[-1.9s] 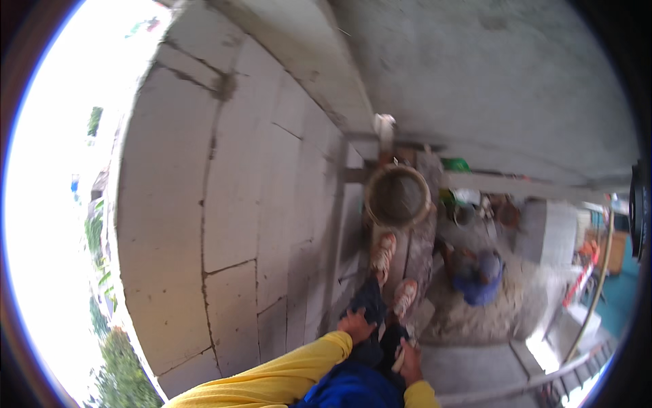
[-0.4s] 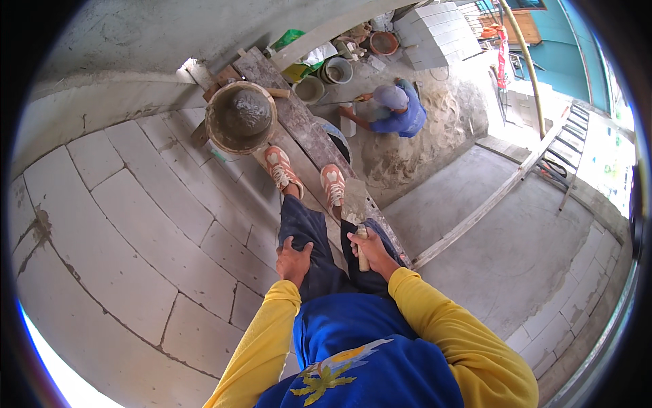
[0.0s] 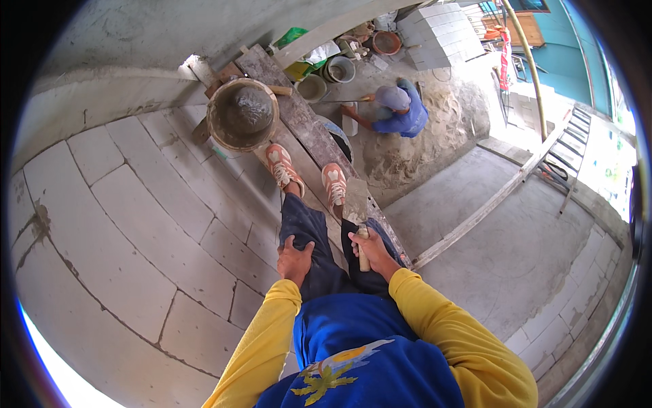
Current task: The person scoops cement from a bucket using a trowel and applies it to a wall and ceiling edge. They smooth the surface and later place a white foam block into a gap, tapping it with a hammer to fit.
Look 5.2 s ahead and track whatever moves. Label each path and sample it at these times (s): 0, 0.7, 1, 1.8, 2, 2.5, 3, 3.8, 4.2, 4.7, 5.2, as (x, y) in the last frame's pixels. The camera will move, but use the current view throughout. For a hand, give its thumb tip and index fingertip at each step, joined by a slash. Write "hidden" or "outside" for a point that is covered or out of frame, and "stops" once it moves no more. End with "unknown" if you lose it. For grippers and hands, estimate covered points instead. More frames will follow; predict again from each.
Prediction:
right hand: (349, 235)/(356, 237) (350, 235)/(357, 237) (350, 235)/(357, 237) (351, 234)/(358, 235) (354, 233)/(360, 233) (361, 225)/(363, 228) (357, 229)/(362, 231) (352, 234)/(359, 236) stops

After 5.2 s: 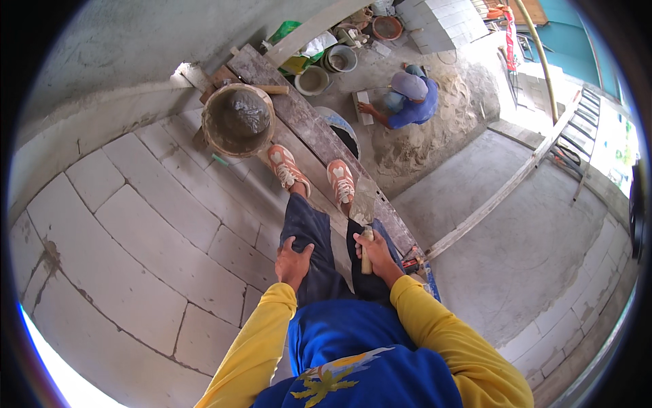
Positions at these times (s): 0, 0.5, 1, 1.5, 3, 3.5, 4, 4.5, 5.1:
steel trowel with wooden handle: (366, 222) (359, 223) (358, 226) (371, 236) (395, 242) (404, 223) (365, 202) (353, 196) (346, 163)
white foam concrete block: (363, 107) (363, 107) (363, 107) (363, 107) (428, 143) (355, 164) (307, 196) (296, 195) (285, 195)
left hand: (311, 246)/(291, 237) (303, 245)/(283, 234) (299, 245)/(280, 233) (310, 229)/(297, 211) (415, 168)/(403, 139) (362, 177)/(333, 168) (319, 198)/(295, 196) (304, 194)/(282, 200) (293, 206)/(295, 219)
right hand: (354, 235)/(361, 237) (347, 234)/(352, 236) (347, 237)/(350, 239) (364, 241)/(364, 243) (395, 248)/(390, 249) (395, 238)/(396, 238) (358, 218)/(363, 213) (345, 199)/(346, 200) (332, 177)/(348, 168)

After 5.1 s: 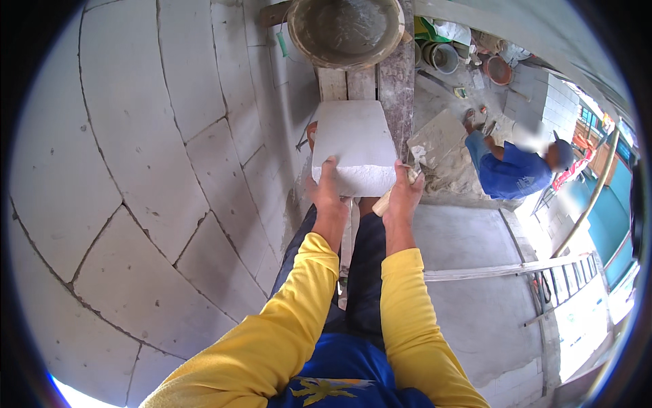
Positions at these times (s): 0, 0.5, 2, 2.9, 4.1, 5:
steel trowel with wooden handle: (420, 159) (426, 116) (372, 15) (417, 49) (378, 130) (363, 23)
white foam concrete block: (354, 146) (355, 140) (372, 109) (356, 99) (358, 99) (346, 101)
left hand: (333, 160)/(315, 171) (315, 157)/(321, 164) (364, 147)/(312, 118) (358, 140)/(306, 118) (362, 136)/(314, 115) (350, 138)/(298, 121)
right hand: (399, 162)/(414, 164) (397, 129)/(418, 134) (373, 21)/(385, 14) (432, 87)/(440, 72) (407, 166)/(411, 146) (365, 31)/(383, 32)

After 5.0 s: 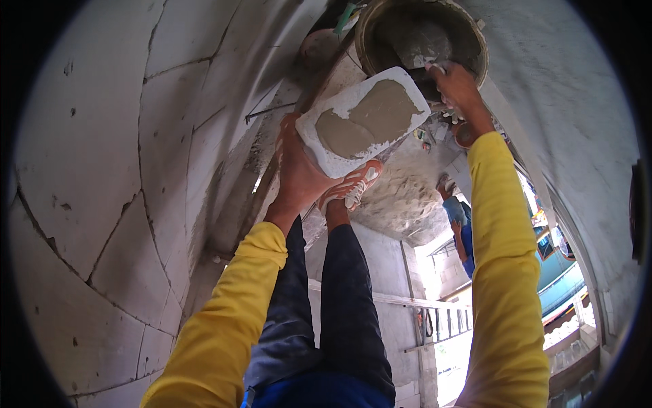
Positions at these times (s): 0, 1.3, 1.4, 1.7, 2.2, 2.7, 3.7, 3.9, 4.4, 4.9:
steel trowel with wooden handle: (428, 56) (401, 153) (396, 159) (369, 203) (416, 180) (423, 145) (433, 77) stops
white foam concrete block: (363, 120) (368, 122) (368, 121) (371, 115) (366, 119) (362, 117) (358, 114) (363, 112) (399, 231) hidden
left hand: (351, 167)/(306, 117) (353, 170)/(310, 123) (353, 168)/(310, 122) (354, 166)/(311, 124) (354, 168)/(310, 119) (349, 166)/(307, 119) (341, 165)/(301, 120) (352, 165)/(305, 120) (375, 330)/(324, 265) unknown
right hand: (431, 68)/(438, 78) (414, 218)/(429, 196) (408, 222)/(423, 200) (388, 245)/(398, 228) (405, 230)/(408, 213) (407, 186)/(427, 172) (440, 154)/(428, 151) (401, 163)/(388, 161) (418, 246)/(403, 197) outside/(521, 376)

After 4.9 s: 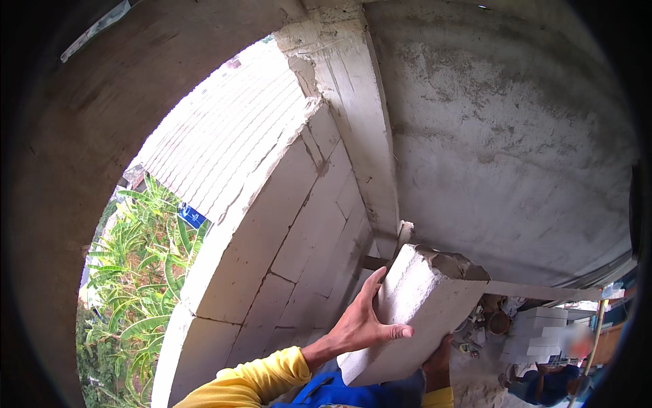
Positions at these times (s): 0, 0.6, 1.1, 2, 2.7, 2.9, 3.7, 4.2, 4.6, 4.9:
white foam concrete block: (416, 314) (382, 284) (347, 255) (283, 150) (255, 119) (255, 116) (273, 109) stops
left hand: (412, 335)/(381, 274) (345, 316)/(333, 263) (309, 262)/(305, 231) (216, 156)/(225, 168) (222, 108)/(225, 112) (229, 101)/(222, 105) (269, 100)/(259, 86) (273, 100)/(263, 88) (276, 98)/(266, 88) (279, 91)/(267, 89)
right hand: (454, 338)/(433, 316) (432, 309)/(404, 294) (386, 277)/(372, 275) (317, 146)/(303, 158) (288, 114)/(292, 124) (288, 112)/(285, 118) (305, 120)/(311, 135) (305, 120)/(310, 133) (308, 119)/(312, 131) (306, 116)/(311, 123)

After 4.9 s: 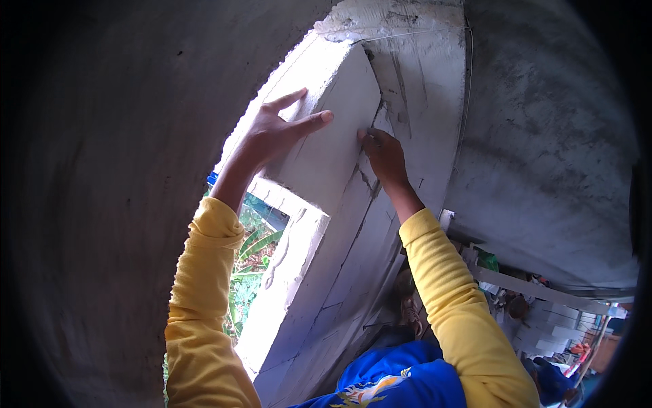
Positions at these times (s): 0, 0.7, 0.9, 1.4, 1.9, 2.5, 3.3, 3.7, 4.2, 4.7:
white foam concrete block: (318, 122) (311, 130) (311, 130) (316, 126) (318, 128) (304, 150) hidden hidden (336, 127) (316, 134)
hammer with wooden handle: hidden hidden hidden hidden hidden hidden (450, 257) (455, 266) (489, 275) (438, 270)
left hand: (330, 119)/(301, 96) (306, 143)/(291, 108) (306, 143)/(292, 109) (294, 128)/(292, 110) (300, 128)/(292, 108) (269, 115)/(267, 104) (432, 303)/(428, 303) (430, 297)/(427, 298) (328, 146)/(324, 143) (292, 115)/(283, 93)
right hand: (361, 133)/(365, 136) (348, 142)/(366, 132) (349, 143)/(367, 132) (350, 144)/(367, 134) (351, 143)/(367, 134) (453, 327)/(458, 328) (463, 295)/(467, 291) (463, 282)/(465, 280) (485, 301)/(495, 293) (433, 301)/(446, 293)

